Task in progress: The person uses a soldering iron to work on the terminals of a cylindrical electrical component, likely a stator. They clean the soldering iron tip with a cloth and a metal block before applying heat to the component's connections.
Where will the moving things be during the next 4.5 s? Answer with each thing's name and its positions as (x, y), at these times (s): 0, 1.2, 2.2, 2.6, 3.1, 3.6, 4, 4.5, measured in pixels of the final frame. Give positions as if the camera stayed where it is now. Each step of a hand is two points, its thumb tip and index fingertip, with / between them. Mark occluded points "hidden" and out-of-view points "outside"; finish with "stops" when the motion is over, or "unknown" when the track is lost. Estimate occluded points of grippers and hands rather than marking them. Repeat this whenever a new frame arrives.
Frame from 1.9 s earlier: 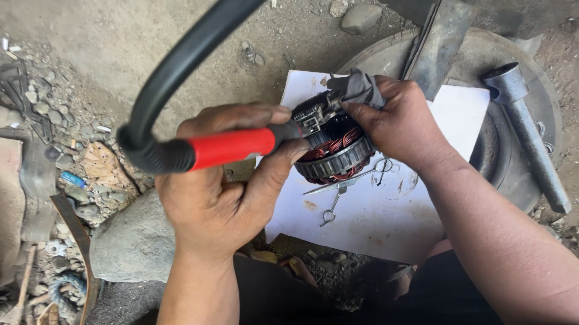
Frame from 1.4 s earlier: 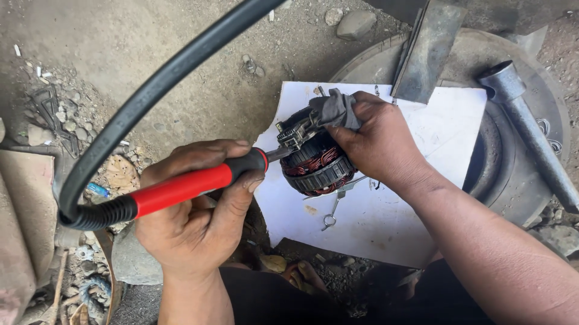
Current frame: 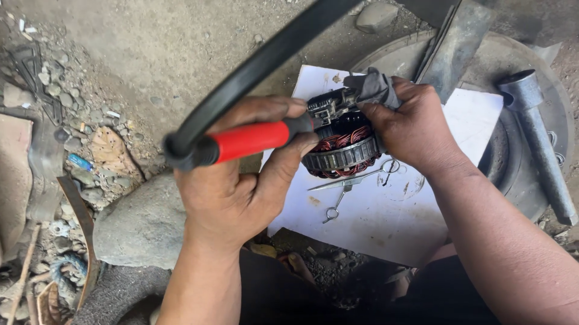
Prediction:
red-handled soldering iron: (253, 140) (256, 114) (289, 112) (288, 115) (289, 115) (297, 103) (291, 109) (291, 114)
gray cloth: (375, 88) (380, 82) (389, 83) (395, 89) (398, 89) (394, 87) (394, 87) (401, 95)
stator with copper windings: (339, 140) (351, 139) (371, 143) (372, 142) (374, 143) (371, 146) (371, 146) (363, 145)
left hand: (311, 135)/(287, 111) (303, 124)/(276, 96) (305, 128)/(296, 91) (302, 135)/(301, 105) (303, 132)/(303, 109) (324, 127)/(299, 89) (317, 126)/(299, 102) (308, 129)/(298, 105)
right hand: (364, 102)/(378, 118) (365, 96)/(376, 111) (364, 93)/(374, 109) (369, 97)/(367, 105) (372, 95)/(373, 108) (371, 96)/(378, 112) (366, 95)/(373, 109) (355, 93)/(359, 89)

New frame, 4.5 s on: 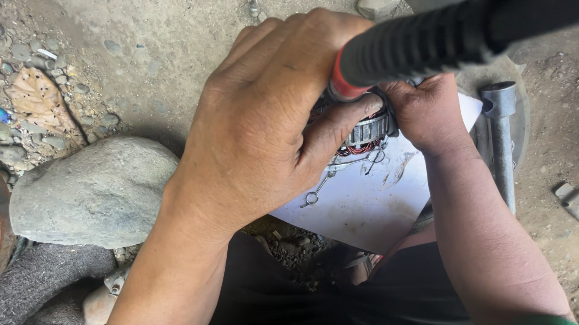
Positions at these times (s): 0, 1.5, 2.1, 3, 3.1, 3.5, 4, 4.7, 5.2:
red-handled soldering iron: (362, 65) (363, 89) (372, 106) (362, 103) (361, 103) (347, 100) (341, 99) (335, 113) (328, 107)
gray cloth: (415, 82) (401, 59) (402, 60) (400, 59) (400, 59) (398, 59) stops
stator with copper windings: (366, 129) (362, 140) (353, 150) (374, 92) (375, 92) (372, 99) (372, 103) (365, 119) (361, 120)
left hand: (377, 88)/(377, 53) (359, 87)/(376, 65) (357, 93)/(383, 79) (350, 106)/(375, 90) (350, 105)/(375, 89) (353, 102)/(375, 85) (356, 107)/(374, 90) (373, 97)/(392, 78) (375, 92)/(392, 71)
right hand: (368, 72)/(372, 69) (414, 70)/(395, 83) (372, 86)/(381, 92) (372, 71)/(376, 84) (372, 72)/(377, 83) (371, 71)/(371, 79) (369, 72)/(385, 92) (372, 72)/(390, 93) (370, 71)/(381, 88)

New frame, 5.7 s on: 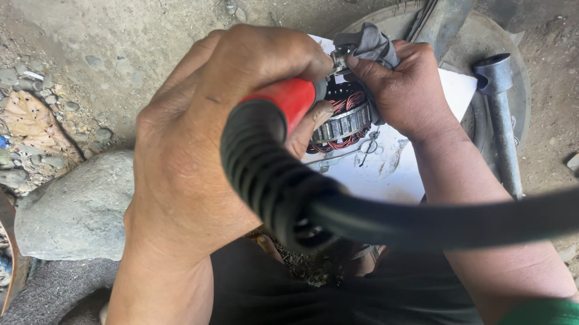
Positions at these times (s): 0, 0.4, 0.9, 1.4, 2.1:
red-handled soldering iron: (273, 113) (268, 110) (276, 114) (279, 100) (289, 76)
gray cloth: (373, 46) (373, 45) (373, 45) (373, 46) (395, 152)
stator with copper windings: (345, 113) (345, 112) (346, 112) (349, 101) hidden
left hand: (329, 84)/(333, 61) (330, 95)/(334, 74) (330, 80)/(330, 60) (330, 94)/(327, 76) (261, 73)/(238, 78)
right hand: (349, 58)/(367, 79) (350, 57)/(360, 74) (349, 59)/(357, 74) (348, 59)/(367, 79) (378, 170)/(385, 163)

